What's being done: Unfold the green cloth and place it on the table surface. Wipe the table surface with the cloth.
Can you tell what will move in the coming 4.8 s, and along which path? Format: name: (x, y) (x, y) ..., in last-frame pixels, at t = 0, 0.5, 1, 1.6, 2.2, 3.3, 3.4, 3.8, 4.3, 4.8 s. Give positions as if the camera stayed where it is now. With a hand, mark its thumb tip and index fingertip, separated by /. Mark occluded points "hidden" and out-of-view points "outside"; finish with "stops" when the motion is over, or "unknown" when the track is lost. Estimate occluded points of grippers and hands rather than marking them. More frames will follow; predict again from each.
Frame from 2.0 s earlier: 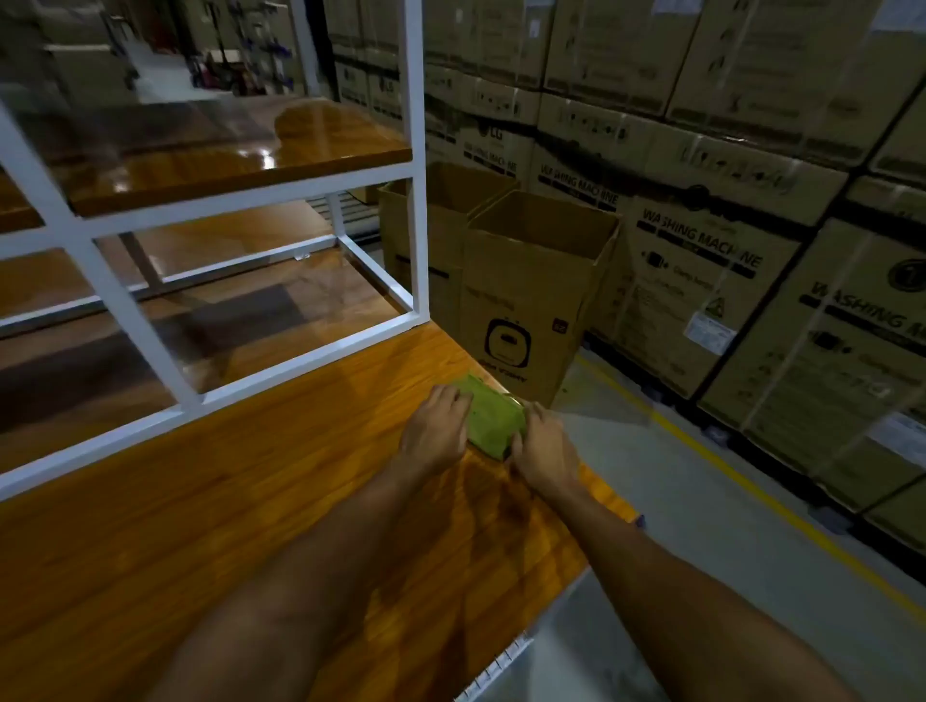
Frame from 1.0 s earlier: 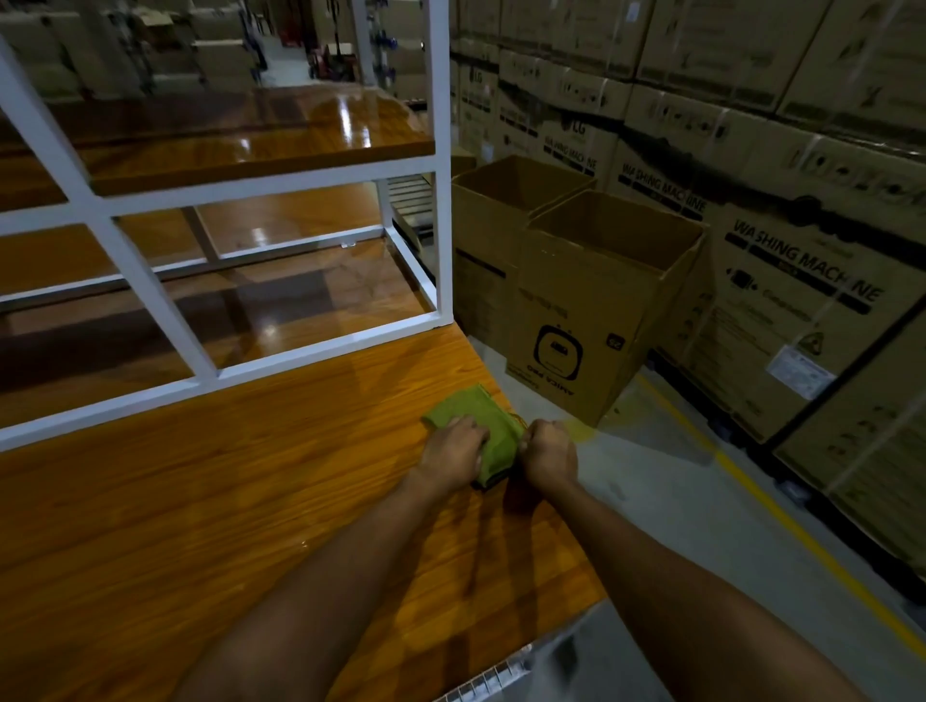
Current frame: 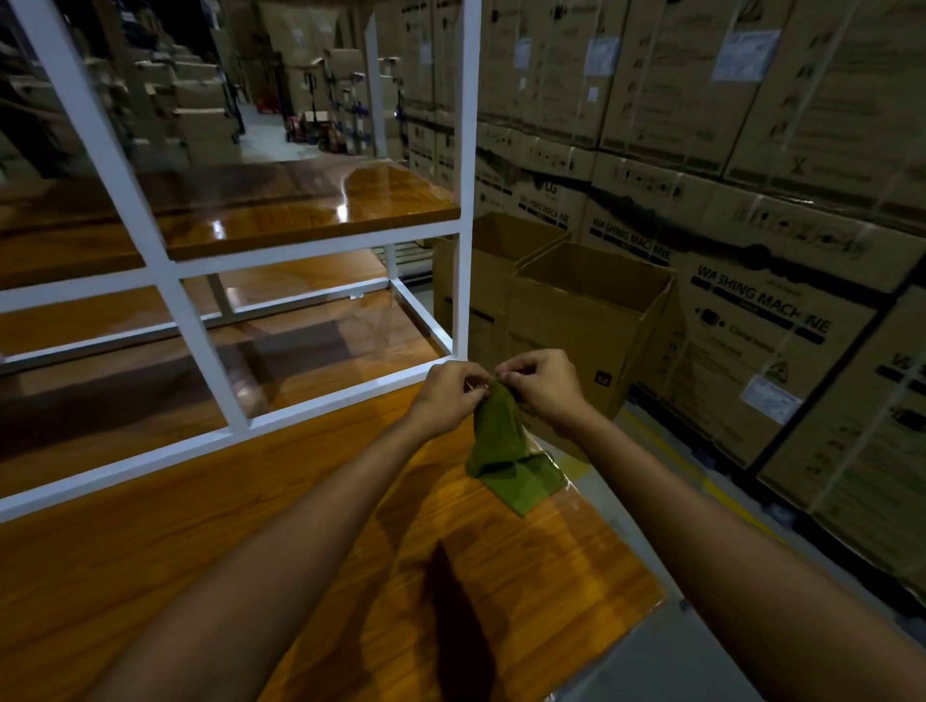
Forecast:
green cloth: (509, 454) (466, 398) (416, 431) (446, 432) (497, 393) (469, 403) (446, 436) (434, 523) (434, 533) (438, 538)
left hand: (484, 386)/(493, 380) (445, 327)/(449, 330) (443, 297)/(453, 299) (451, 338)/(448, 342) (432, 382)/(444, 382) (353, 366)/(380, 360) (336, 429)/(368, 423) (350, 533)/(350, 540) (402, 570)/(406, 515) (426, 529)/(417, 484)
right hand: (504, 374)/(499, 376) (531, 351)/(525, 347) (438, 330)/(445, 314) (479, 284)/(473, 294) (570, 254)/(562, 257) (579, 384)/(568, 375) (566, 448)/(553, 444) (536, 588)/(551, 606) (441, 593)/(470, 543) (438, 532)/(477, 499)

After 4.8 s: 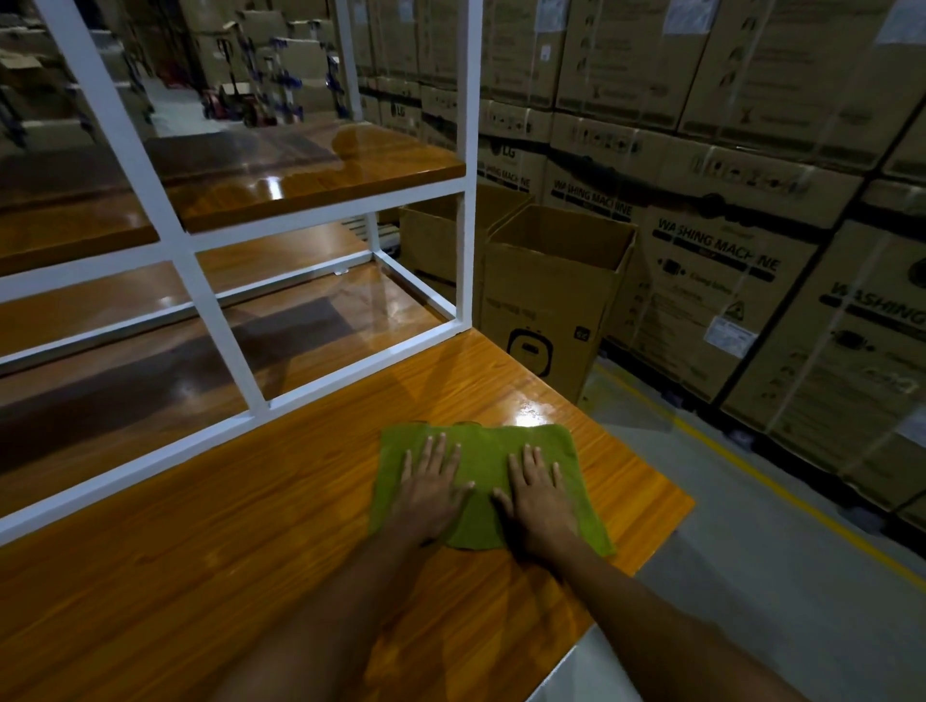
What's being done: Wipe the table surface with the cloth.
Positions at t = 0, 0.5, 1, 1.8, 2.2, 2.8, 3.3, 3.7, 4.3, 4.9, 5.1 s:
green cloth: (486, 485) (502, 501) (549, 501) (591, 505) (582, 539) (572, 545) (588, 552) (580, 512) (542, 518) (592, 545) (595, 523)
left hand: (474, 478)/(453, 440) (497, 494)/(476, 451) (555, 483)/(537, 438) (588, 478)/(553, 453) (581, 522)/(548, 476) (586, 527)/(540, 476) (595, 532)/(551, 490) (589, 493)/(554, 456) (542, 506)/(504, 469) (600, 525)/(549, 488) (610, 502)/(563, 464)
right hand: (493, 476)/(514, 447) (510, 501)/(528, 462) (565, 492)/(578, 455) (610, 485)/(612, 444) (610, 521)/(607, 474) (599, 522)/(594, 469) (632, 541)/(599, 472) (596, 490)/(599, 444) (550, 505)/(554, 454) (621, 532)/(594, 470) (620, 503)/(605, 448)

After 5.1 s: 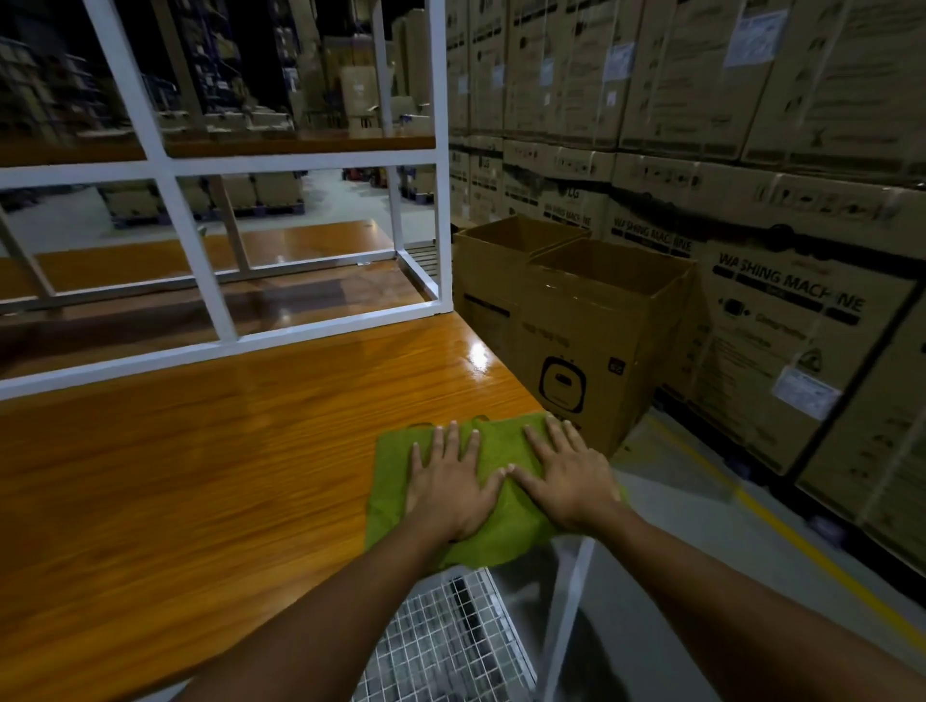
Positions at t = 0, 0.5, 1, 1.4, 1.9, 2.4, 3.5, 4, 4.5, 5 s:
green cloth: (489, 489) (454, 455) (413, 498) (440, 522) (474, 468) (421, 447) (462, 481) (460, 419) (445, 384) (425, 355)
left hand: (504, 464)/(473, 424) (451, 435)/(431, 402) (407, 476)/(382, 438) (453, 504)/(412, 459) (478, 443)/(454, 408) (409, 423)/(394, 395) (466, 457)/(441, 417) (465, 398)/(448, 371) (444, 363)/(436, 342) (433, 336)/(425, 321)
right hand: (509, 462)/(528, 419) (456, 432)/(484, 397) (415, 476)/(442, 430) (461, 504)/(474, 446) (483, 440)/(508, 404) (425, 420)/(449, 382) (469, 459)/(483, 418) (465, 396)/(485, 373) (446, 365)/(462, 345) (436, 335)/(450, 321)

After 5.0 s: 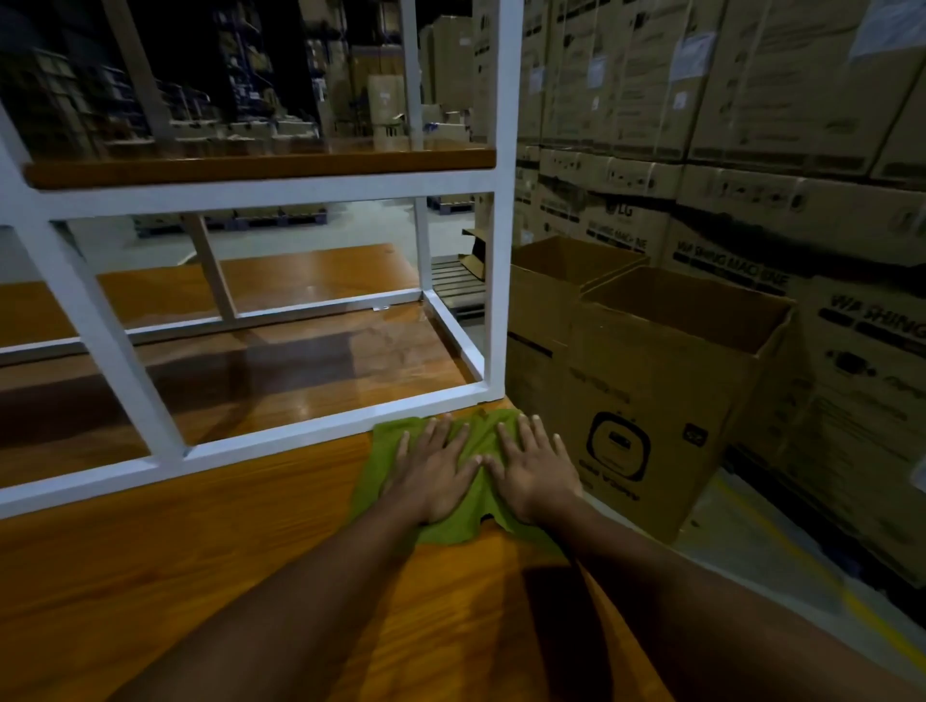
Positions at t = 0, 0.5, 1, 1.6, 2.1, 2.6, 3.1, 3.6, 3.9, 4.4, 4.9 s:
green cloth: (466, 478) (431, 470) (356, 542) (417, 637) (465, 491) (437, 462) (333, 500) (451, 472) (476, 476) (327, 535) (128, 657)
left hand: (479, 453)/(466, 419) (424, 456)/(413, 424) (345, 527)/(335, 478) (425, 606)/(398, 531) (471, 460)/(461, 432) (431, 446)/(428, 425) (327, 484)/(317, 446) (452, 455)/(432, 425) (489, 455)/(469, 423) (323, 514)/(313, 470) (123, 634)/(119, 567)
right hand: (485, 451)/(502, 418) (428, 451)/(445, 414) (355, 520)/(378, 468) (424, 630)/(439, 537) (477, 465)/(497, 428) (440, 437)/(462, 406) (335, 476)/(355, 437) (456, 448)/(459, 419) (494, 452)/(503, 423) (329, 510)/(359, 466) (131, 629)/(179, 554)

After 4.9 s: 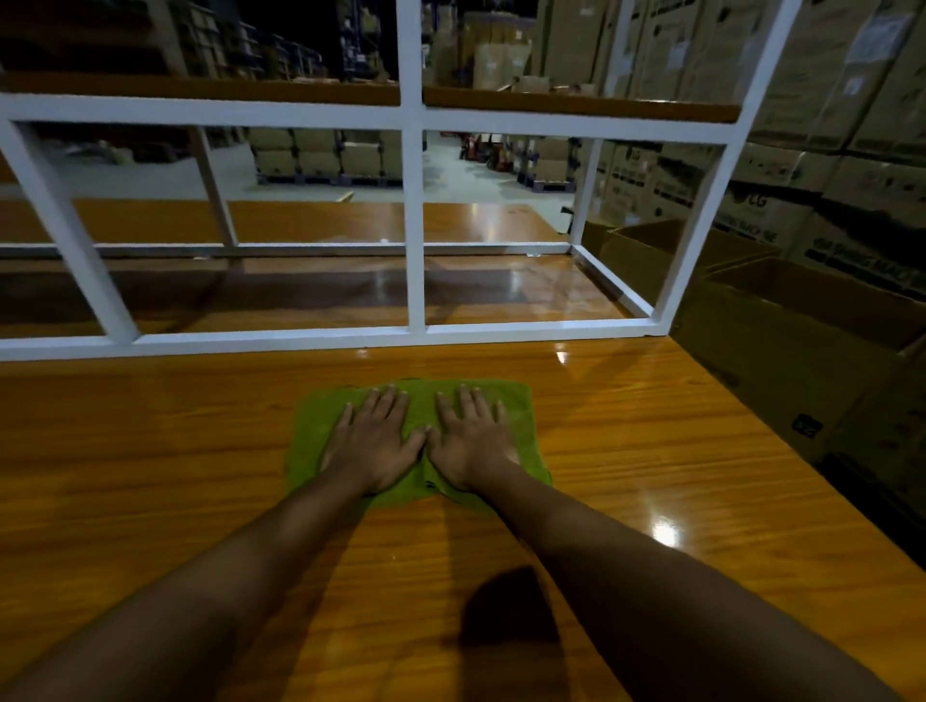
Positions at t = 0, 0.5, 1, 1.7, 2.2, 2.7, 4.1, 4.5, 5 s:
green cloth: (418, 443) (534, 493) (560, 414) (497, 395) (485, 477) (503, 566) (695, 543) (724, 672) (620, 620)
left hand: (426, 423)/(406, 387) (548, 468)/(512, 421) (564, 390)/(544, 363) (498, 379)/(481, 351) (490, 457)/(468, 414) (514, 539)/(491, 473) (708, 521)/(671, 462) (753, 658)/(714, 563) (640, 590)/(609, 508)
right hand: (428, 423)/(442, 388) (555, 470)/(547, 421) (563, 392)/(573, 365) (504, 380)/(513, 355) (490, 455)/(504, 414) (523, 544)/(523, 471) (710, 519)/(720, 474) (777, 671)/(760, 584) (634, 587)/(620, 515)

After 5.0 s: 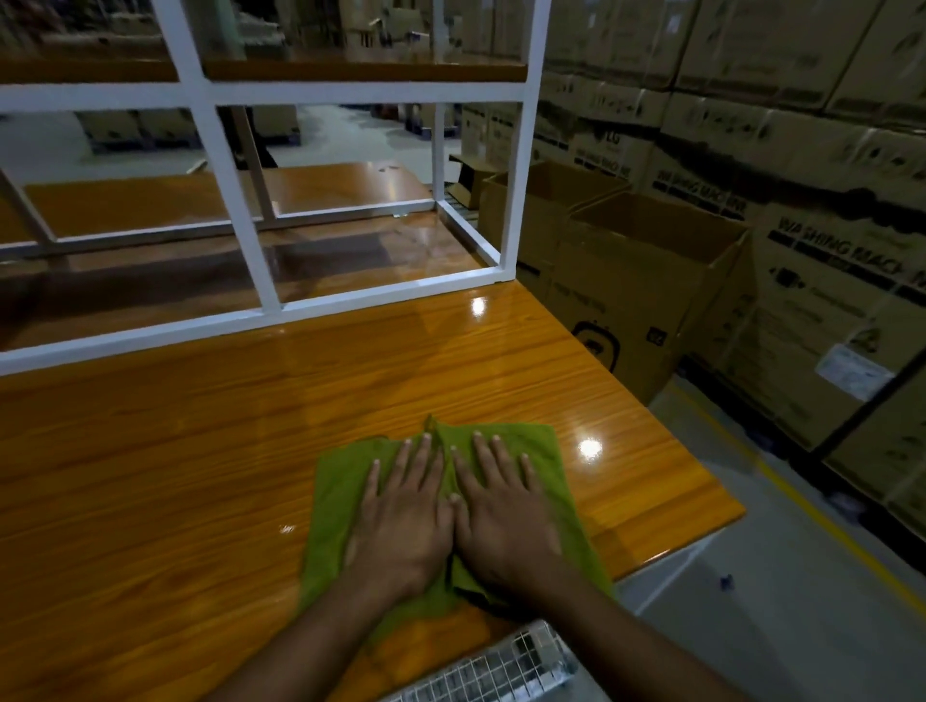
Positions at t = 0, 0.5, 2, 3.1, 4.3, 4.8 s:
green cloth: (449, 521) (514, 435) (291, 518) (344, 626) (337, 505) (268, 655)
left hand: (452, 494)/(442, 437) (522, 415)/(499, 378) (295, 486)/(282, 443) (335, 602)/(337, 526) (332, 475)/(313, 434) (255, 636)/(272, 548)
right hand: (453, 494)/(454, 441) (525, 418)/(530, 383) (291, 487)/(308, 440) (347, 597)/(387, 533) (339, 475)/(353, 431) (263, 636)/(317, 534)

